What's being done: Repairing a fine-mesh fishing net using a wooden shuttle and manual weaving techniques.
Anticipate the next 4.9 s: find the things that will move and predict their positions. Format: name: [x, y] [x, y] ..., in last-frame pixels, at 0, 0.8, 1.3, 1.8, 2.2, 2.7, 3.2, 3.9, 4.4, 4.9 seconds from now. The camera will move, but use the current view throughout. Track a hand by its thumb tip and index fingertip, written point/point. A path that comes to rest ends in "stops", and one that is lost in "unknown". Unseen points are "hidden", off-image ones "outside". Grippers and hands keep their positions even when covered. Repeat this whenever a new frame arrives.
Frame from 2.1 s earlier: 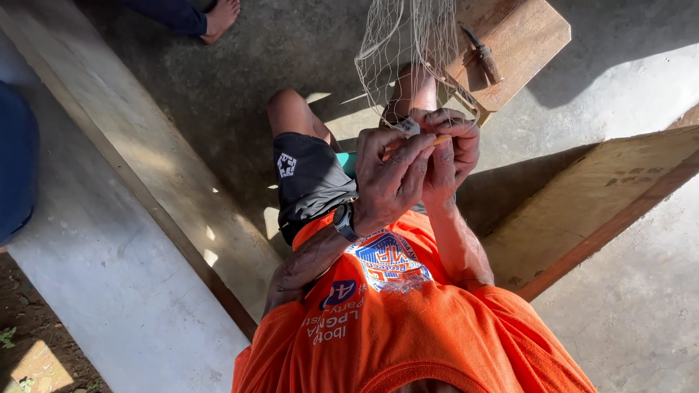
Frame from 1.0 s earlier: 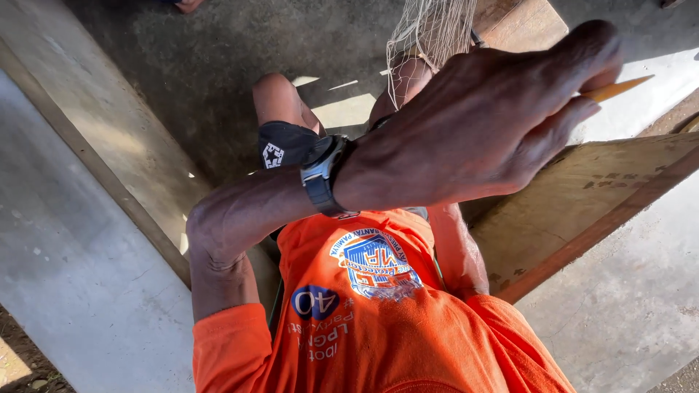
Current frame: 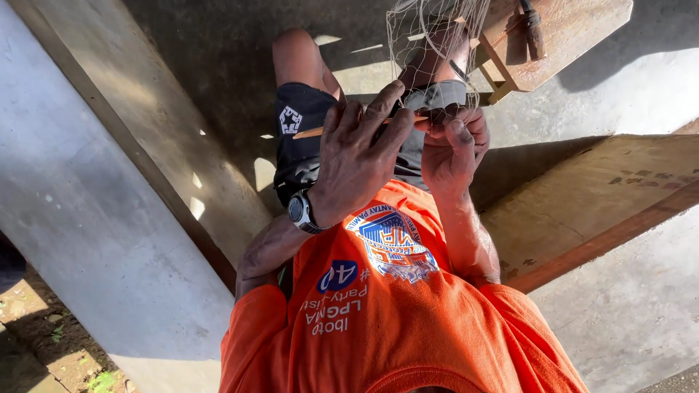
wooden netting shuttle: [358, 126] [434, 171] [411, 180] [474, 225] [432, 155] [432, 126] [462, 133] [462, 162] [366, 203] [394, 162]
fine-mesh fishing net: [435, 46] [449, 31] [461, 31] [474, 25] [476, 31] [457, 48] outside [465, 17] [478, 49] [481, 62]
left hand: [396, 121]/[409, 113] [440, 244]/[450, 233] [422, 184]/[430, 178] [477, 224]/[492, 222] [433, 164]/[453, 150] [430, 132]/[438, 126] [458, 145]/[467, 127] [433, 172]/[432, 158] [371, 206]/[380, 190] [385, 157]/[383, 141]
right hand: [453, 124]/[447, 123] [467, 104]/[457, 102] [478, 103]/[469, 101] [458, 126]/[475, 104] [480, 119]/[475, 112] [465, 131]/[460, 121] [449, 128]/[446, 125] [462, 142]/[463, 132] [474, 145]/[481, 141] [470, 127]/[476, 131]

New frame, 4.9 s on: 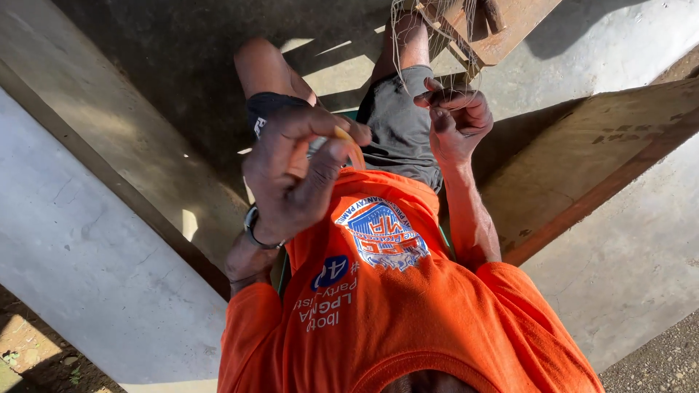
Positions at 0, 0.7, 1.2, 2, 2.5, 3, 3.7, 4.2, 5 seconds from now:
wooden netting shuttle: [351, 146] [405, 129] [403, 128] [312, 117] [322, 171] [264, 317] [265, 346] [232, 278] [190, 97]
fine-mesh fishing net: [437, 38] [428, 49] [405, 38] [434, 37] [431, 41] [519, 117] [522, 127] [512, 98] outside
left hand: [340, 142]/[336, 127] [404, 132]/[411, 122] [405, 129]/[412, 108] [283, 137]/[273, 125] [304, 161]/[310, 140] [264, 271]/[254, 268] [277, 248]/[269, 235] [245, 280]/[265, 233] [140, 56]/[144, 48]
right hand: [437, 105]/[444, 108] [447, 125]/[438, 121] [419, 129]/[422, 123] [437, 120]/[451, 120] [435, 109]/[456, 122] [442, 146]/[456, 153] [434, 148]/[444, 146] [464, 166]/[470, 158] outside

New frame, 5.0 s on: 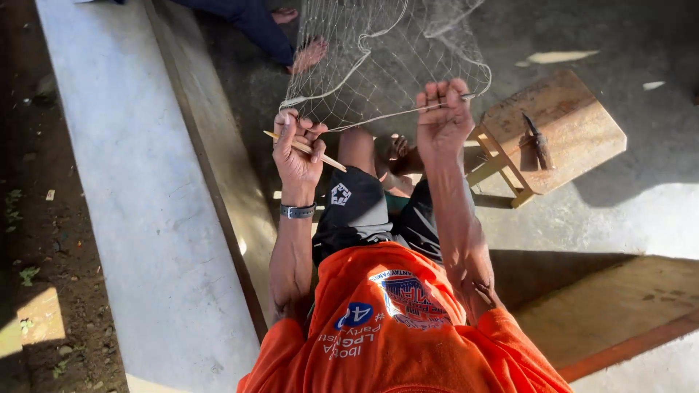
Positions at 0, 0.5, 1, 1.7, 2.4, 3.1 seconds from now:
wooden netting shuttle: [305, 151] [297, 105] [291, 82] [284, 66] [329, 129] [279, 83]
fine-mesh fishing net: [382, 55] [391, 41] [394, 5] outside [391, 32] outside
left hand: [287, 118]/[291, 115] [284, 72]/[281, 72] [277, 57]/[275, 55] [264, 38]/[266, 31] [321, 102]/[325, 100] [260, 51]/[263, 54]
right hand: [453, 91]/[453, 81] [477, 106]/[479, 104] [484, 91]/[486, 91] [489, 97]/[488, 101] [424, 82]/[417, 78] [493, 65]/[488, 68]

